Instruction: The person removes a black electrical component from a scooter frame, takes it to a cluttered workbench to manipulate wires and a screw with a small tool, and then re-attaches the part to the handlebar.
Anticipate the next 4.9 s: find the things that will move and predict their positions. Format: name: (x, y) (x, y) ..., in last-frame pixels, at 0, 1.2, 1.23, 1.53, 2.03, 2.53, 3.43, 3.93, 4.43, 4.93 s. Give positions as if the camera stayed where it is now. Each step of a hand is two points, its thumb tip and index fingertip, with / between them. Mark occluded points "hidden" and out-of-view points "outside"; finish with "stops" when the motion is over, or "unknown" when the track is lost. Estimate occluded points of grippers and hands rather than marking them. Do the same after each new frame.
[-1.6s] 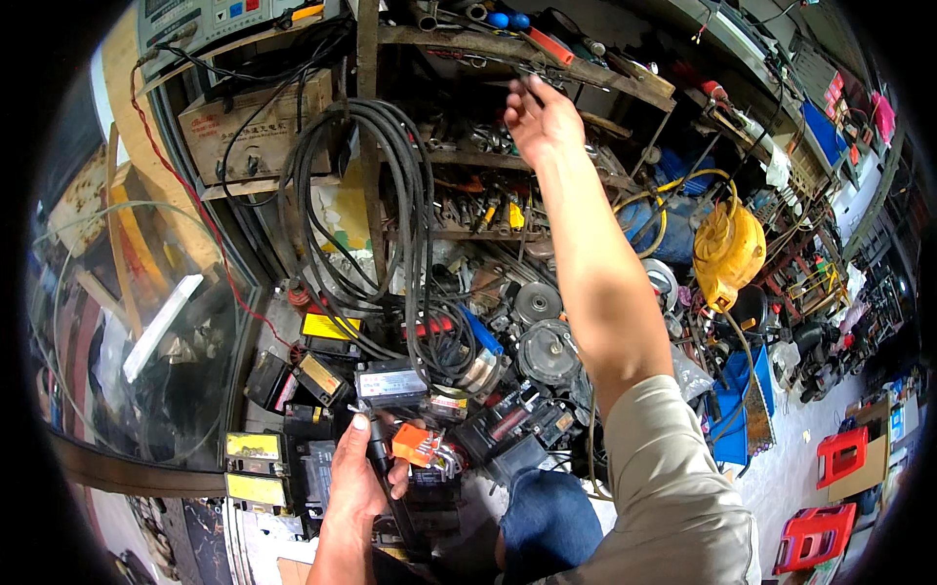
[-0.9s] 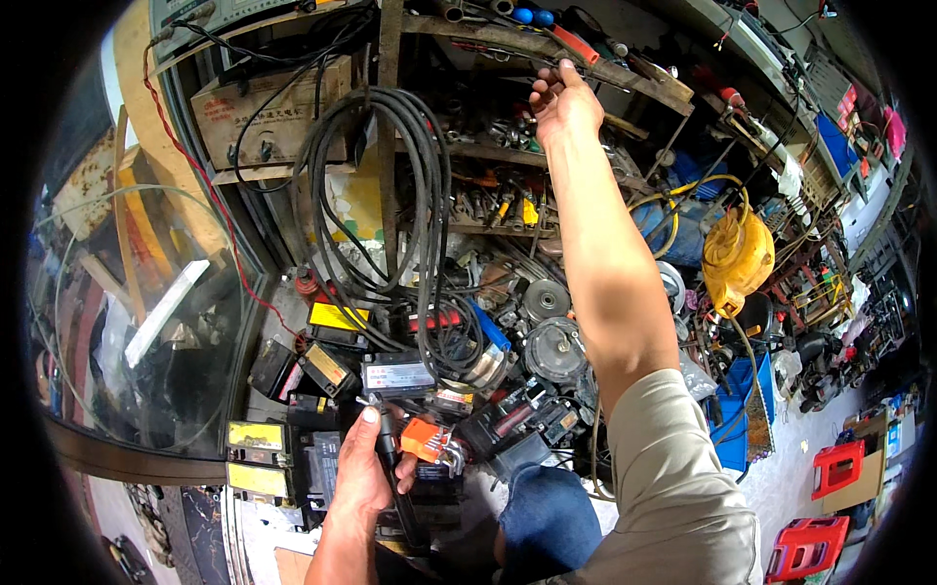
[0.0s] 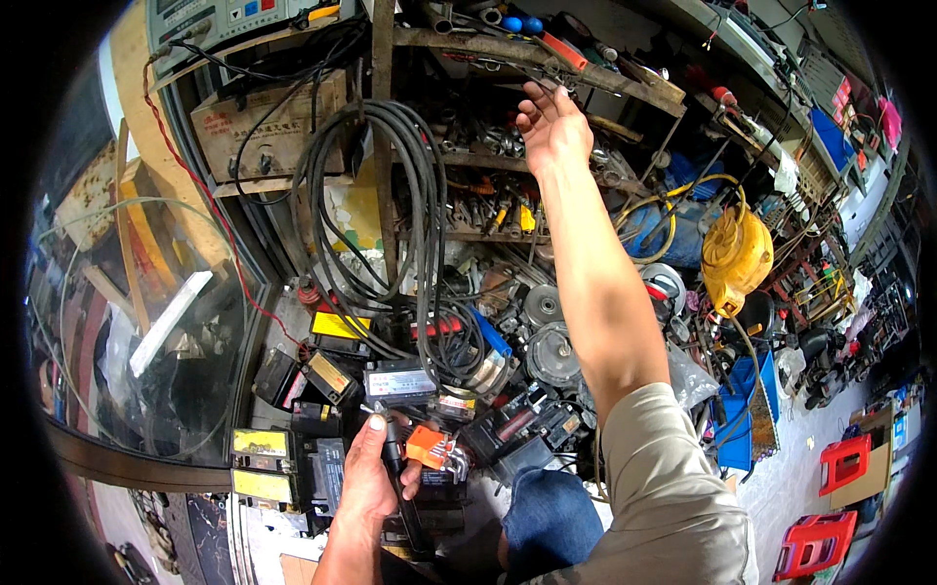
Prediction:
hex key set in orange holder: (427, 446) (435, 462) (435, 463) (439, 463) (435, 471) (435, 474) (426, 469) (425, 470) (416, 463) (412, 450)
small metal wrench: (553, 86) (394, 426) (393, 427) (396, 431) (395, 437) (404, 437) (404, 435) (387, 435) (398, 442) (407, 440)
left hand: (371, 416)/(402, 426) (375, 418)/(423, 432) (376, 418)/(424, 433) (378, 418)/(429, 434) (396, 432)/(426, 430) (388, 438)/(416, 433) (370, 428)/(409, 436) (355, 425)/(406, 440) (361, 429)/(401, 426) (365, 440)/(380, 418)
right hand: (565, 88)/(546, 84) (420, 420)/(408, 411) (421, 421)/(407, 412) (424, 427)/(417, 416) (440, 432)/(441, 425) (422, 447)/(424, 436) (425, 439)/(426, 436) (439, 412)/(437, 405) (450, 449)/(434, 433) (451, 443)/(462, 440)

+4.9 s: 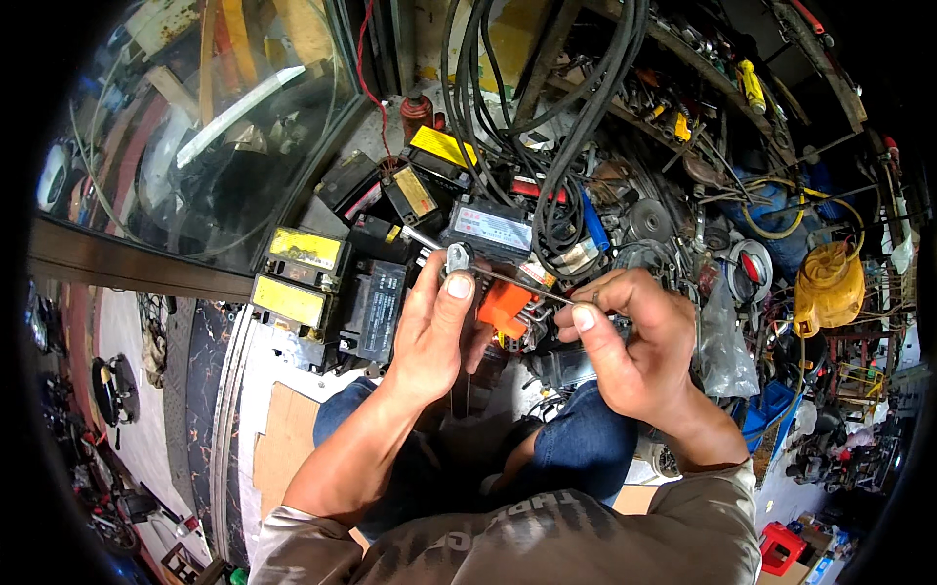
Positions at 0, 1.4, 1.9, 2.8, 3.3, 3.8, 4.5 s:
black handlebar tube with metal joint: (463, 339) (473, 328) (460, 308) (463, 320) hidden hidden hidden
hex key set in orange holder: (505, 306) (515, 293) (500, 269) (623, 234) (632, 70) hidden hidden
left hand: (460, 273)/(473, 255) (460, 246)/(490, 261) (440, 226)/(475, 237) (441, 226)/(482, 245) (486, 244)/(516, 260) (858, 453)/(825, 349) unknown
right hand: (577, 313)/(590, 315) (782, 41)/(767, 24) (507, 303)/(514, 248) (612, 271)/(643, 225) (635, 76)/(644, 76) (672, 315)/(667, 302) unknown

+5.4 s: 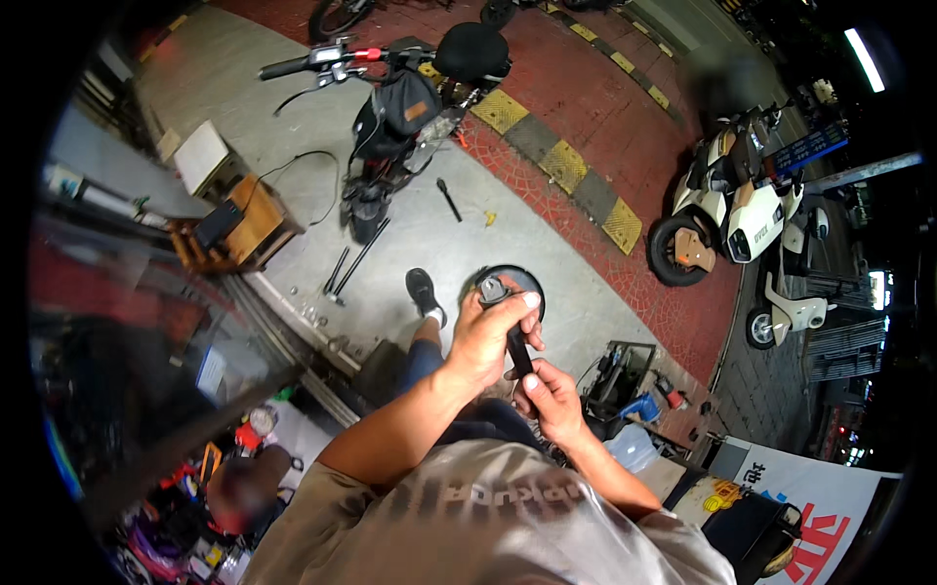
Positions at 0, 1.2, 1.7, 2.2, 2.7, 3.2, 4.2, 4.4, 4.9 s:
black handlebar tube with metal joint: (515, 339) (492, 154) (506, 115) (468, 68) (456, 63) (454, 63) (453, 56) (453, 54) (449, 47)
left hand: (529, 296)/(518, 297) (489, 126)/(489, 132) (494, 127)/(482, 124) (407, 32)/(379, 33) (418, 56)/(417, 44) (412, 57)/(411, 48) (413, 54)/(407, 43) (407, 29)/(394, 28) (395, 24)/(379, 22)
right hand: (527, 379)/(513, 382) (505, 166)/(497, 174) (521, 132)/(514, 125) (485, 82)/(478, 78) (476, 79)/(467, 74) (474, 77)/(466, 73) (478, 69)/(470, 65) (479, 68)/(472, 63) (477, 60)/(469, 53)

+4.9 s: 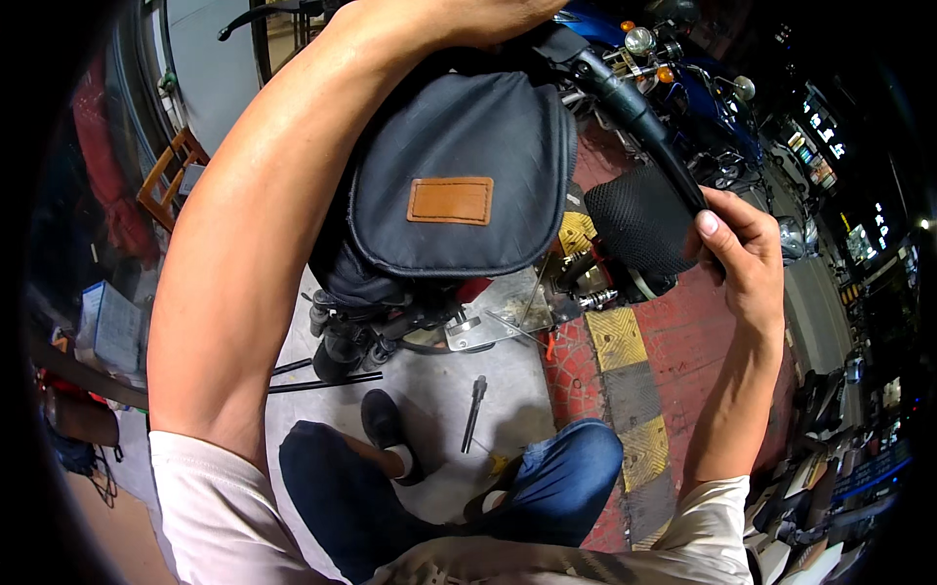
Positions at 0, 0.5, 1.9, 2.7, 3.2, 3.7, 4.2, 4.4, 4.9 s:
left hand: outside outside (563, 69)/(552, 50) (562, 65)/(577, 30) (565, 72)/(579, 35) (558, 71)/(582, 38) (561, 74)/(585, 40) (558, 74)/(586, 41) (573, 66)/(598, 50)
right hand: (701, 214)/(686, 192) (710, 198)/(693, 185) (691, 200)/(675, 195) (693, 199)/(672, 189) (668, 177)/(682, 198) (656, 168)/(690, 204) stops

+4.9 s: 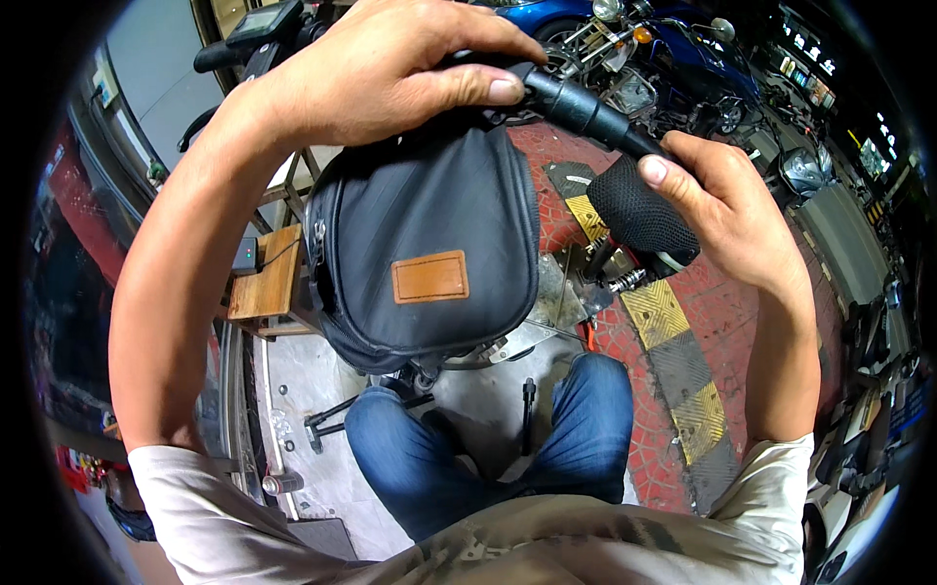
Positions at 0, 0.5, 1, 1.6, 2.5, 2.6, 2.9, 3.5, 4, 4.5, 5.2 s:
black handlebar tube with metal joint: (622, 135) (631, 135) (629, 135) (609, 130) (633, 142) (637, 148) (629, 147) (623, 142) (610, 130) (605, 127) (601, 123)
left hand: (521, 94)/(546, 60) (522, 104)/(532, 56) (529, 104)/(546, 53) (499, 99)/(518, 48) (518, 111)/(530, 60) (520, 111)/(534, 61) (516, 110)/(533, 60) (508, 111)/(523, 62) (516, 104)/(525, 58) (514, 97)/(528, 53) (519, 95)/(530, 49)
right hand: (640, 165)/(667, 185) (641, 159)/(669, 184) (635, 158)/(670, 180) (618, 152)/(652, 177) (817, 139)/(721, 117) (809, 144)/(715, 131) (798, 137)/(704, 139) (623, 171)/(642, 90) (556, 144)/(601, 104) (544, 140)/(584, 90) (535, 123)/(576, 83)

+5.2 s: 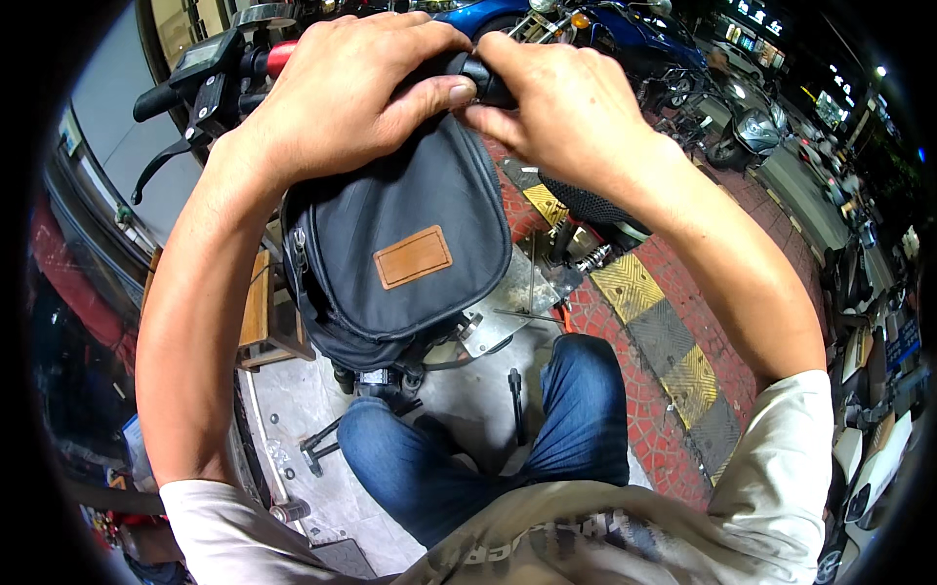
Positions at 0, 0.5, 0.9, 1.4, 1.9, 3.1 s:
black handlebar tube with metal joint: (534, 99) (545, 104) (535, 108) (533, 121) (530, 121) (531, 103)
left hand: (453, 84)/(459, 42) (459, 87)/(467, 44) (453, 100)/(458, 49) (445, 114)/(452, 59) (444, 119)/(453, 58) (454, 94)/(453, 50)
right hand: (473, 109)/(506, 67) (506, 112)/(524, 78) (510, 123)/(528, 90) (510, 134)/(526, 100) (509, 137)/(535, 100) (505, 127)/(529, 91)

